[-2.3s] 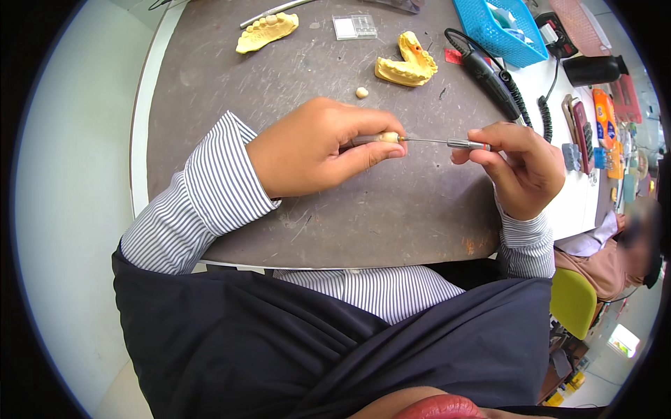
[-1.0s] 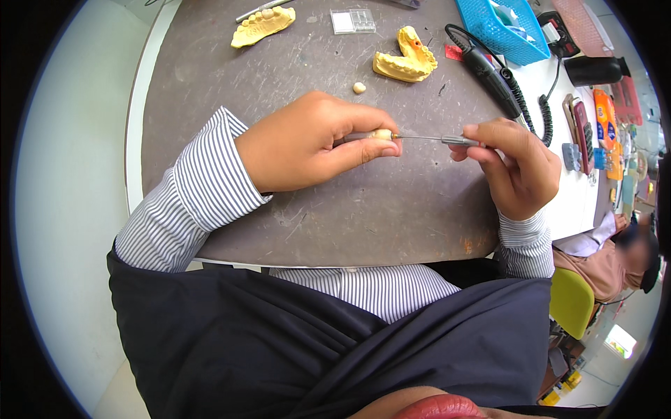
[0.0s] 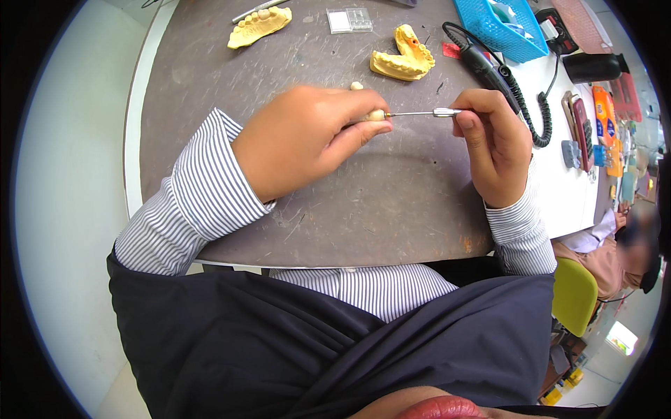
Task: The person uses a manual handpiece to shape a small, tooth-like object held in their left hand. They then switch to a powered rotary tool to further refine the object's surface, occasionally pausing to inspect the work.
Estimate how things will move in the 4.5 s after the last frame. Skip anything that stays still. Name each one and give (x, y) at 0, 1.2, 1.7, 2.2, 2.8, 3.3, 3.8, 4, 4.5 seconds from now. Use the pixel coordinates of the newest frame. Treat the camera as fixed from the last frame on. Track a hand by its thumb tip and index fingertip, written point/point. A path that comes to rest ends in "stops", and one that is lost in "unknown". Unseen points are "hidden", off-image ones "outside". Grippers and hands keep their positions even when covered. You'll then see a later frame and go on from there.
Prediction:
cream tooth crown on metal holder: (374, 115) (375, 124) (390, 126) (398, 123) (371, 121) (377, 130) (388, 133) (392, 138) (378, 128)
small silver screwdriver: (437, 112) (436, 119) (447, 124) (451, 124) (431, 118) (435, 127) (443, 129) (447, 137) (435, 125)
left hand: (373, 131)/(374, 113) (380, 140)/(374, 135) (392, 140)/(387, 134) (400, 136)/(396, 129) (374, 136)/(372, 128) (380, 144)/(376, 135) (391, 147)/(385, 139) (394, 152)/(388, 142) (382, 143)/(376, 135)
right hand: (458, 113)/(458, 106) (462, 110)/(459, 121) (464, 122)/(467, 124) (468, 123)/(471, 128) (456, 109)/(457, 114) (455, 124)/(465, 122) (462, 130)/(470, 123) (464, 126)/(463, 138) (459, 124)/(460, 126)

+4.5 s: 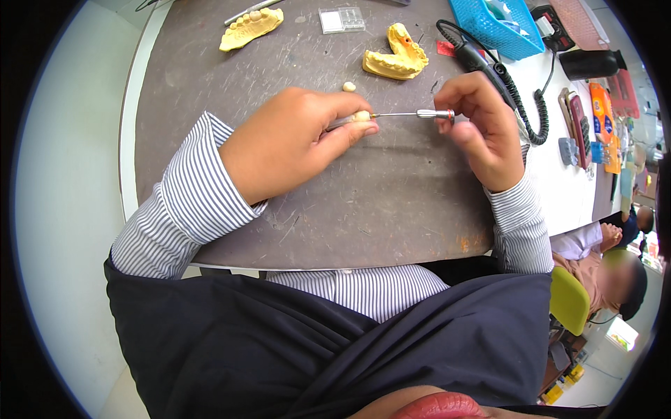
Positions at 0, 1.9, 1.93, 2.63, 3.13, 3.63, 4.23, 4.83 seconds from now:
cream tooth crown on metal holder: (359, 116) (346, 112) (346, 112) (331, 119) (330, 151) (330, 160) (357, 155) (367, 154)
small silver screwdriver: (420, 113) (435, 91) (430, 95) (432, 110) (434, 115) (444, 115) (458, 173) (441, 167)
left hand: (362, 132)/(358, 124) (348, 125)/(343, 121) (349, 125)/(343, 122) (351, 139)/(353, 153) (343, 189)/(354, 180) (341, 197)/(359, 187) (364, 181)/(371, 176) (372, 176)/(378, 165)
right hand: (446, 111)/(449, 114) (455, 83)/(456, 115) (454, 85)/(455, 117) (450, 115)/(455, 103) (445, 122)/(439, 103) (457, 123)/(472, 100) (468, 196)/(499, 158) (460, 181)/(478, 148)

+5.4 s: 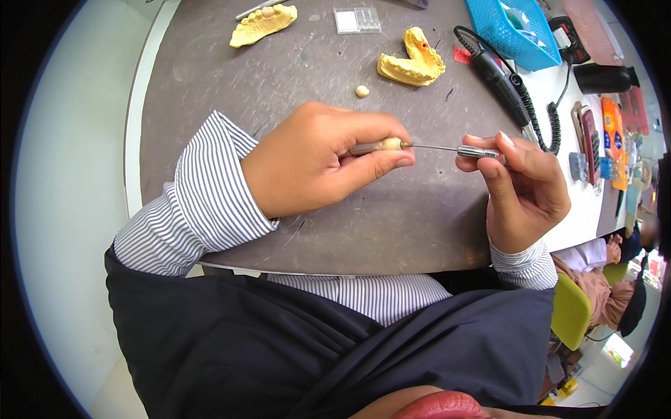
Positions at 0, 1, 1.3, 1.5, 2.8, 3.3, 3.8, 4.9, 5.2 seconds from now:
cream tooth crown on metal holder: (386, 145) (394, 141) (397, 131) (388, 129) (370, 99) (379, 111) (377, 116) (384, 130) (375, 118)
small silver screwdriver: (461, 151) (456, 146) (452, 139) (448, 135) (437, 95) (444, 114) (442, 121) (449, 130) (444, 117)
left hand: (390, 164)/(395, 153) (386, 158)/(390, 135) (382, 144)/(387, 121) (381, 140)/(383, 119) (380, 118)/(370, 100) (386, 133)/(375, 119) (387, 136)/(376, 121) (381, 147)/(378, 125) (383, 139)/(376, 121)
right hand: (479, 167)/(495, 134) (469, 149)/(476, 150) (485, 115)/(462, 162) (508, 108)/(456, 132) (401, 226)/(413, 204) (386, 209)/(393, 189) (449, 305)/(443, 292) (462, 128)/(470, 141) (475, 118)/(469, 121)

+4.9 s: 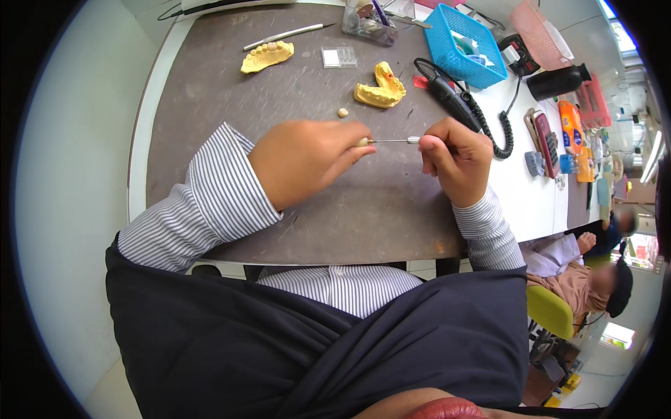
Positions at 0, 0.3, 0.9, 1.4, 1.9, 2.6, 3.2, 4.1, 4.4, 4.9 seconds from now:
small silver screwdriver: (410, 139) (406, 129) (408, 138) (403, 129) (402, 127) (401, 128) (423, 132) (414, 133) (410, 138) (411, 144)
right hand: (419, 136)/(427, 147) (428, 127)/(424, 131) (430, 120)/(424, 140) (421, 131)/(422, 125) (426, 131)/(423, 117) (425, 134)/(420, 124) (441, 136)/(444, 131) (434, 138)/(438, 118) (430, 141)/(434, 123) (430, 129)/(428, 147)

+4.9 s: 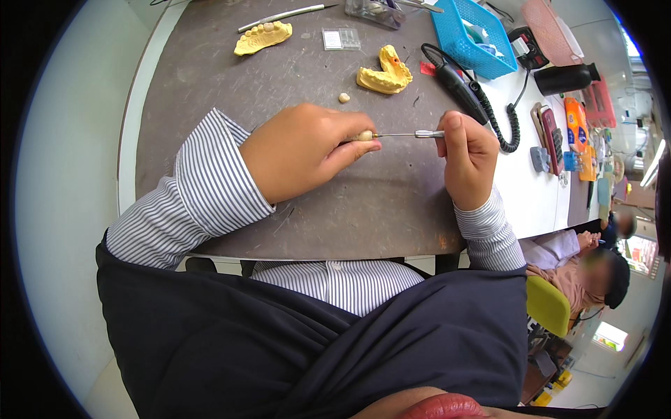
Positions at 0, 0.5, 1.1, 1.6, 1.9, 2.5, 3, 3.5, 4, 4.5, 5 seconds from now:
cream tooth crown on metal holder: (363, 136) (355, 123) (368, 143) (359, 136) (363, 132) (354, 117) (358, 125) (357, 123) (358, 127) (352, 119) (346, 111)
small silver screwdriver: (417, 134) (410, 117) (422, 145) (415, 127) (416, 129) (409, 112) (413, 123) (412, 122) (411, 124) (405, 125) (400, 110)
left hand: (368, 152)/(363, 137) (362, 140)/(357, 138) (365, 157)/(360, 139) (374, 150)/(366, 160) (363, 148)/(358, 132) (362, 133)/(353, 125) (365, 140)/(356, 131) (362, 138)/(354, 128) (364, 140)/(352, 131) (345, 130)/(348, 109) (358, 124)/(346, 118)
right hand: (439, 119)/(435, 137) (429, 126)/(429, 108) (451, 114)/(430, 152) (439, 128)/(439, 114) (444, 124)/(438, 124) (446, 115)/(438, 99) (441, 120)/(436, 121) (443, 117)/(437, 121) (434, 122)/(433, 121) (425, 111)/(434, 151) (422, 120)/(419, 110)

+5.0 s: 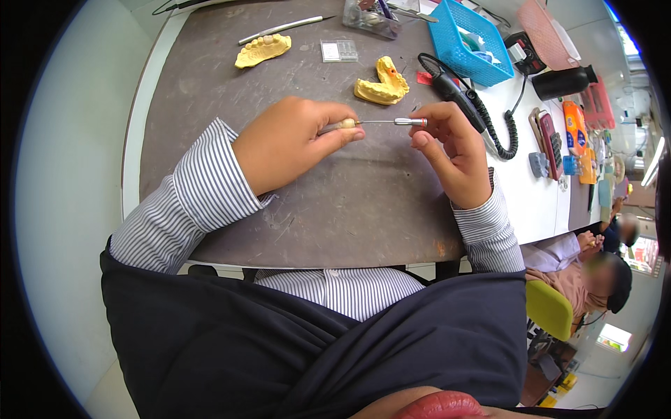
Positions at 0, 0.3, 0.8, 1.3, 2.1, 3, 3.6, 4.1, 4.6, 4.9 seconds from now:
cream tooth crown on metal holder: (345, 124) (353, 135) (348, 133) (351, 133) (358, 149) (346, 142) (349, 165) (361, 176) (361, 181) (362, 182)
small silver screwdriver: (397, 122) (402, 138) (400, 132) (417, 132) (452, 141) (429, 164) (461, 175) (460, 190) (441, 209) (435, 203)
left hand: (357, 136)/(345, 130) (352, 146)/(351, 131) (352, 146)/(351, 136) (346, 144)/(350, 126) (382, 171)/(387, 174) (373, 170)/(379, 156) (369, 174)/(374, 168) (370, 196)/(383, 186) (363, 202)/(383, 191) (364, 201)/(383, 189)
right hand: (419, 131)/(416, 120) (419, 130)/(422, 155) (416, 137)/(421, 132) (436, 121)/(444, 159) (461, 148)/(457, 131) (437, 175)/(447, 151) (472, 191)/(482, 162) (461, 201)/(502, 191) (452, 219)/(485, 217) (447, 213)/(480, 210)

